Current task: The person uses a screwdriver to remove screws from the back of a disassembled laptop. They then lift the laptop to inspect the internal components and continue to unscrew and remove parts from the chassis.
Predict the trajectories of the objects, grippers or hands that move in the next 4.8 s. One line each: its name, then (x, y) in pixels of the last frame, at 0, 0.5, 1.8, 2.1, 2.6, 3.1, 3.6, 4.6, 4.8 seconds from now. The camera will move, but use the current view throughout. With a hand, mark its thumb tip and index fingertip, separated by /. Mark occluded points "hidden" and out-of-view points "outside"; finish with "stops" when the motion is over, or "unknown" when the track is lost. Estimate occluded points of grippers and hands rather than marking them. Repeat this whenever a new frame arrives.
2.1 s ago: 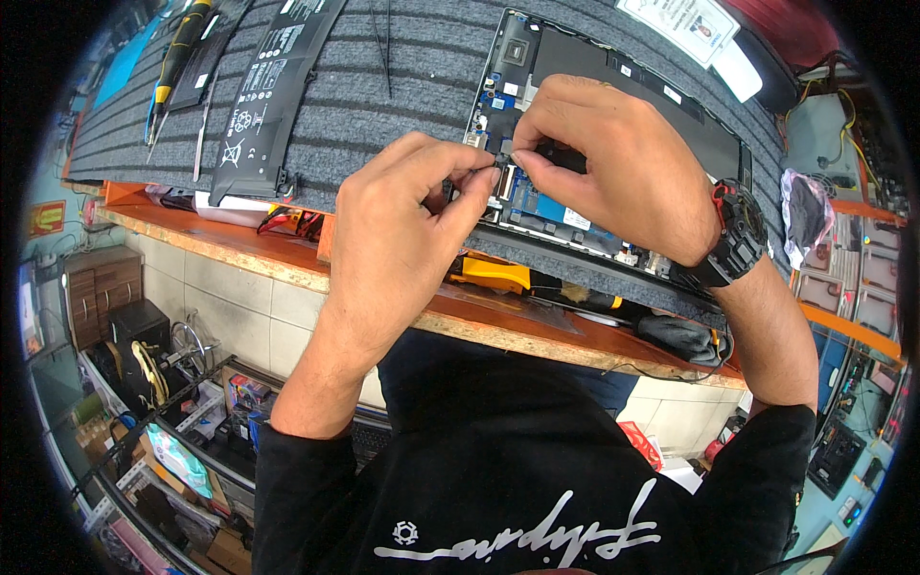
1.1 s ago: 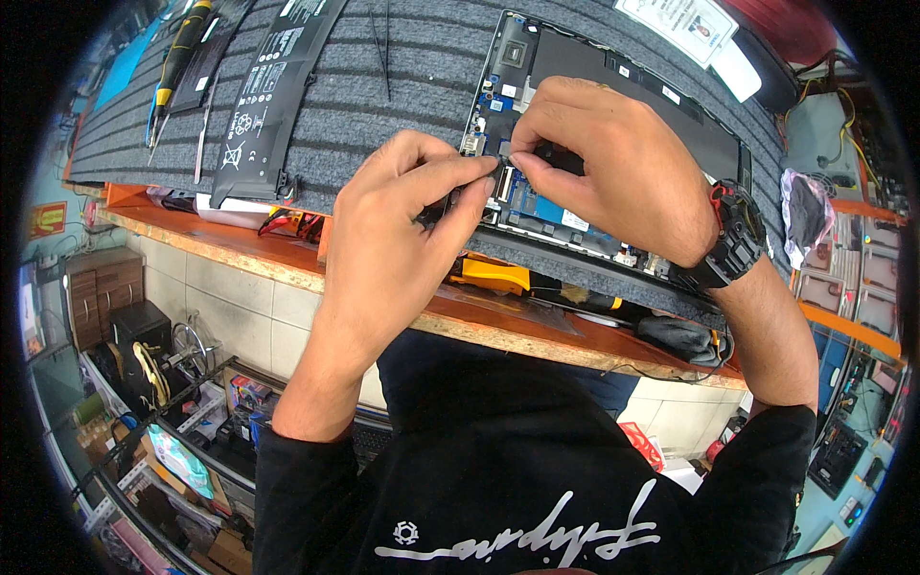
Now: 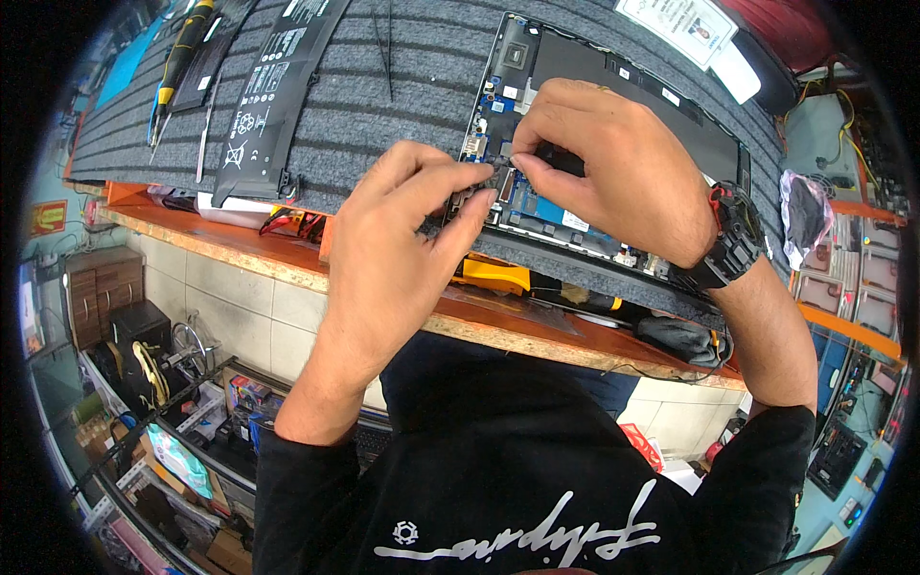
left hand: (478, 197)/(483, 163) (476, 195)/(479, 159) (477, 200)/(484, 164) (474, 199)/(482, 163) (472, 198)/(484, 165) (472, 196)/(483, 164) (479, 195)/(485, 167) (482, 166)/(467, 169) (484, 168)/(469, 169)

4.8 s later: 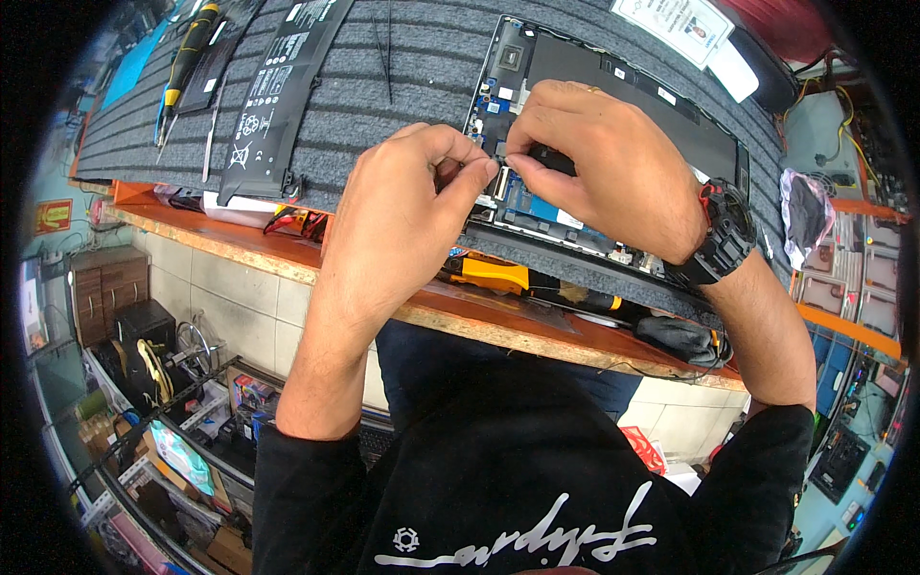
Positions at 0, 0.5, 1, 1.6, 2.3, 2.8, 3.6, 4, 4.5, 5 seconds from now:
short black ribbon cable: (500, 162) (493, 168) (494, 167) (500, 162) (487, 178) (481, 187) (480, 177) (481, 177) (482, 178) (496, 166)
left hand: (480, 168)/(466, 169) (471, 197)/(469, 177) (469, 194)/(464, 179) (482, 171)/(470, 159) (465, 203)/(463, 184) (470, 208)/(457, 194) (490, 248)/(450, 169) (488, 248)/(452, 169) (490, 247)/(453, 167) (480, 249)/(482, 173)
right hand: (527, 162)/(534, 150) (528, 161)/(537, 153) (527, 161)/(533, 147) (528, 161)/(534, 148) (529, 167)/(491, 156) (507, 177)/(495, 164) (493, 165)/(482, 152) (496, 162)/(495, 155) (497, 164)/(485, 152) (516, 154)/(519, 132)

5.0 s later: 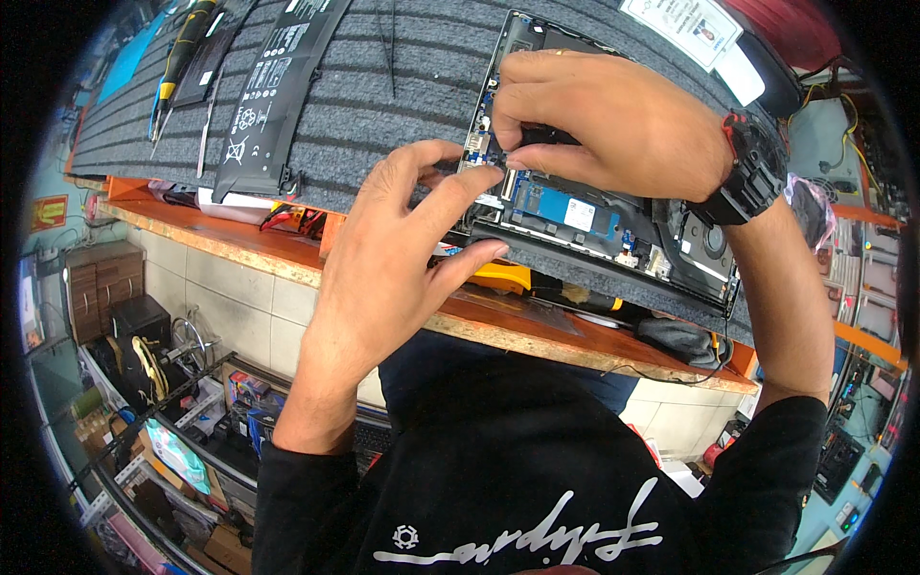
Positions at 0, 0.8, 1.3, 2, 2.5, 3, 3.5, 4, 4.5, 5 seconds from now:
left hand: (485, 249)/(489, 172) (482, 251)/(502, 180) (481, 248)/(497, 173) (479, 253)/(496, 172) (479, 256)/(500, 175) (482, 262)/(513, 192) (475, 261)/(512, 191) (476, 259)/(510, 193) (478, 248)/(501, 166) (473, 251)/(470, 165)

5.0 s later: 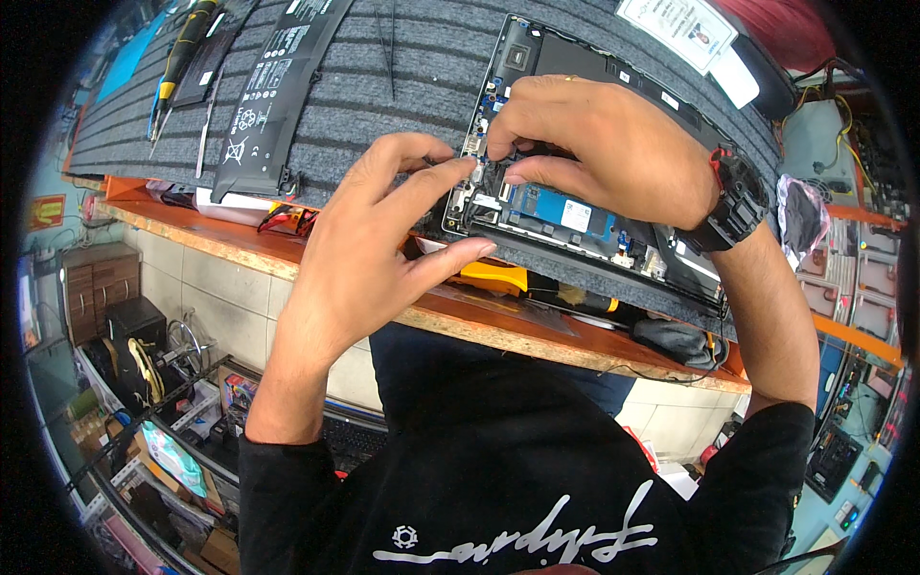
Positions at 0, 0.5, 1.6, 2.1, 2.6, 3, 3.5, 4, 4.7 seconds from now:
left hand: (470, 253)/(467, 168) (467, 248)/(462, 178) (473, 205)/(462, 185) (471, 203)/(460, 187) (472, 207)/(460, 188) (481, 251)/(441, 168) (481, 250)/(441, 168) (480, 249)/(445, 168) (483, 261)/(482, 183)
right hand: (524, 173)/(508, 147) (515, 174)/(496, 149) (490, 167)/(494, 151) (494, 163)/(500, 146) (497, 165)/(492, 148) (495, 171)/(490, 158) (499, 171)/(498, 164) (502, 169)/(499, 161) (529, 160)/(533, 141)

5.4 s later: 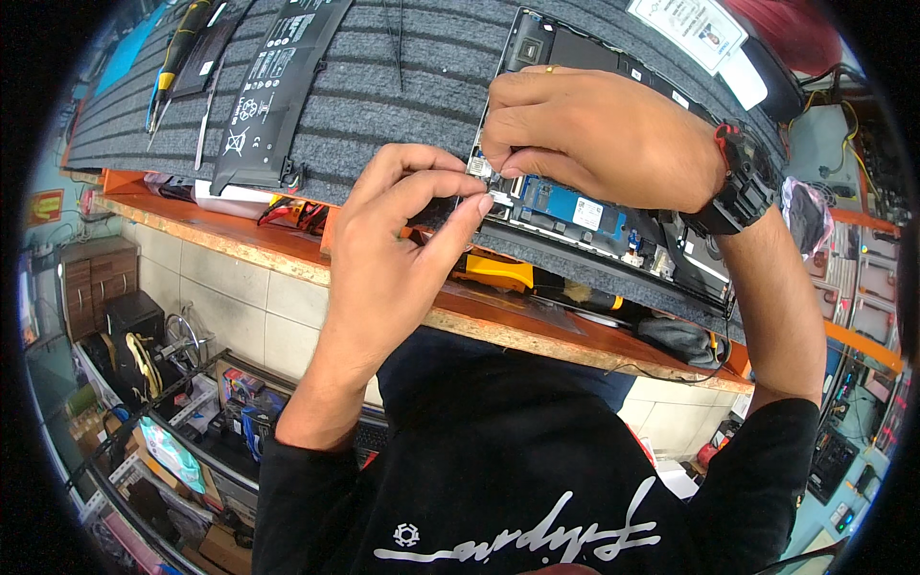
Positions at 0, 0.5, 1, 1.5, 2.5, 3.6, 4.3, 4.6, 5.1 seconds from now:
left hand: (479, 209)/(475, 188) (480, 208)/(476, 189) (480, 209)/(476, 191) (497, 248)/(462, 177) (494, 256)/(495, 176) (493, 251)/(495, 176) (494, 248)/(508, 184) (494, 257)/(508, 185) (487, 252)/(498, 172)
right hand: (514, 173)/(512, 149) (512, 171)/(509, 151) (507, 172)/(504, 156) (506, 171)/(495, 157) (541, 153)/(534, 134) (583, 220)/(545, 183) (582, 203)/(542, 184) (591, 200)/(540, 182) (592, 207)/(548, 178)

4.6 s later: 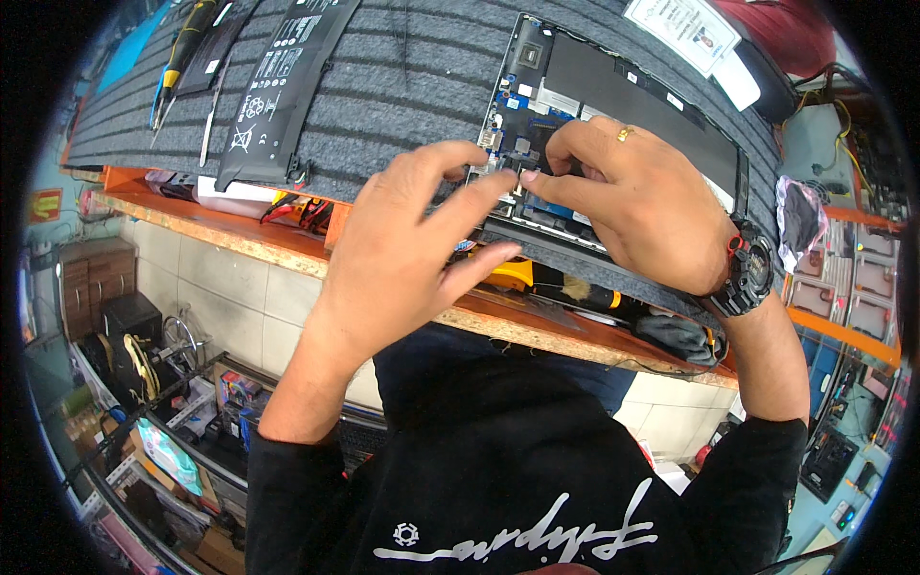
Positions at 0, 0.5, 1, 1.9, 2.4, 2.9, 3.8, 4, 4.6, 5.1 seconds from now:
thin black antenna wire: (717, 359) (717, 359) (717, 359) (717, 359) (717, 359) (717, 359) (786, 281) (781, 255) (799, 266) (769, 363)
left hand: (495, 253)/(509, 182) (488, 248)/(500, 170) (497, 248)/(525, 157) (518, 285)/(525, 190) (618, 363)/(638, 311) (445, 131)/(415, 97) (615, 250)/(622, 209) (583, 204)/(587, 159) (633, 197)/(647, 180) (618, 175)/(643, 145)
right hand: (589, 197)/(540, 180) (591, 203)/(548, 175) (764, 215)/(739, 168) (743, 323)/(748, 303) (762, 327)/(770, 309) (747, 281)/(750, 252) (740, 283)/(741, 268) (738, 266)/(735, 251) (752, 265)/(753, 253) (759, 333)/(750, 322)

